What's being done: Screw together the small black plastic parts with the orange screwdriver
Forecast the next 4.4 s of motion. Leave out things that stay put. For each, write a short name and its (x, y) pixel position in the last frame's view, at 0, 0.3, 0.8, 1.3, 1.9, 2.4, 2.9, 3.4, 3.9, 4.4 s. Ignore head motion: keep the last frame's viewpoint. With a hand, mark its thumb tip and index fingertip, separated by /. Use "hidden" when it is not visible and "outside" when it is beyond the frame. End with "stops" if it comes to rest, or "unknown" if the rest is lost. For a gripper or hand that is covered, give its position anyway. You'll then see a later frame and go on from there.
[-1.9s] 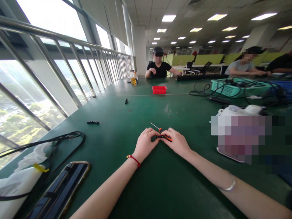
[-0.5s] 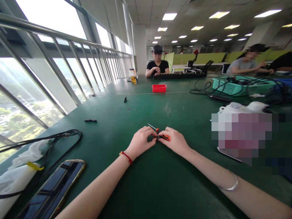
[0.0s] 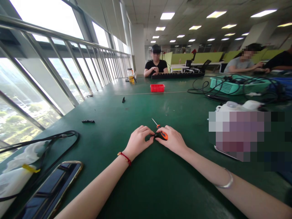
orange and black screwdriver: (160, 129) (159, 129) (166, 123) (165, 124) (162, 126) (160, 129) (159, 130) (159, 127) (165, 122) (164, 122)
small black plastic part: (155, 136) (155, 135) (155, 135) (150, 134) (97, 139) (96, 138) (97, 138) (98, 138) (149, 136) (152, 135)
left hand: (153, 137)/(154, 137) (153, 137)/(156, 137) (154, 138)/(155, 137) (150, 137)/(151, 136) (96, 140)/(96, 141) (95, 139)/(93, 139) (96, 139)/(94, 139) (98, 140)/(97, 138) (147, 137)/(150, 136) (154, 137)/(156, 135)
right hand: (158, 138)/(157, 134) (157, 136)/(156, 135) (165, 129)/(161, 128) (166, 128)/(162, 128) (163, 131)/(159, 132) (161, 133)/(158, 135) (160, 134)/(157, 137) (160, 135)/(157, 132) (167, 127)/(165, 123) (166, 127)/(163, 122)

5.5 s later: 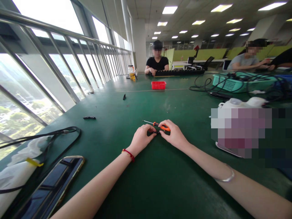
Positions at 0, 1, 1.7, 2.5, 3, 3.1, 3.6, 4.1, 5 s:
orange and black screwdriver: (158, 125) (164, 126) (158, 119) stops
right hand: (162, 131)/(160, 128) (163, 119)/(166, 124) (157, 112)/(157, 109) (158, 112)/(159, 107) (156, 110)/(162, 114) (157, 111)/(161, 114) (156, 115)/(158, 109) (155, 112)/(160, 114) (157, 115)/(159, 111)

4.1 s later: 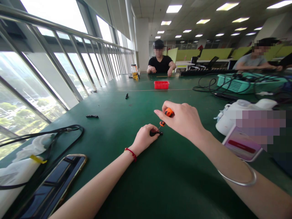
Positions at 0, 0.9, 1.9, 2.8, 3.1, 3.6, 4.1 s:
right hand: (160, 112)/(165, 114) (162, 115)/(164, 111) (157, 107)/(162, 112) (159, 113)/(161, 109) (159, 111)/(163, 109) (166, 106)/(169, 112) (167, 105)/(169, 113)

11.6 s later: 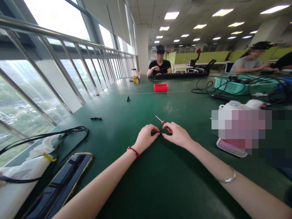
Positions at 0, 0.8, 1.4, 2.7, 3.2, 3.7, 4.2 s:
small black plastic part: (157, 133) (158, 133) (161, 133) (107, 133) stops
left hand: (159, 134)/(159, 133) (158, 134)/(157, 134) (160, 135)/(160, 135) (106, 134)/(103, 134) stops

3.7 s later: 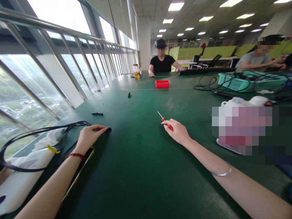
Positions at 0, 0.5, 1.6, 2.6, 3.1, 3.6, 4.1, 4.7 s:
small black plastic part: (108, 128) (108, 128) (142, 129) (156, 126) stops
left hand: (108, 129)/(106, 129) (108, 129)/(106, 129) (144, 130)/(144, 129) (158, 128)/(159, 127) stops
right hand: (165, 126)/(162, 125) (165, 126)/(162, 125) (166, 125)/(163, 122) (170, 117)/(174, 120) (169, 118)/(172, 121) (163, 122)/(164, 116) (164, 120)/(165, 116) (163, 120)/(164, 120)

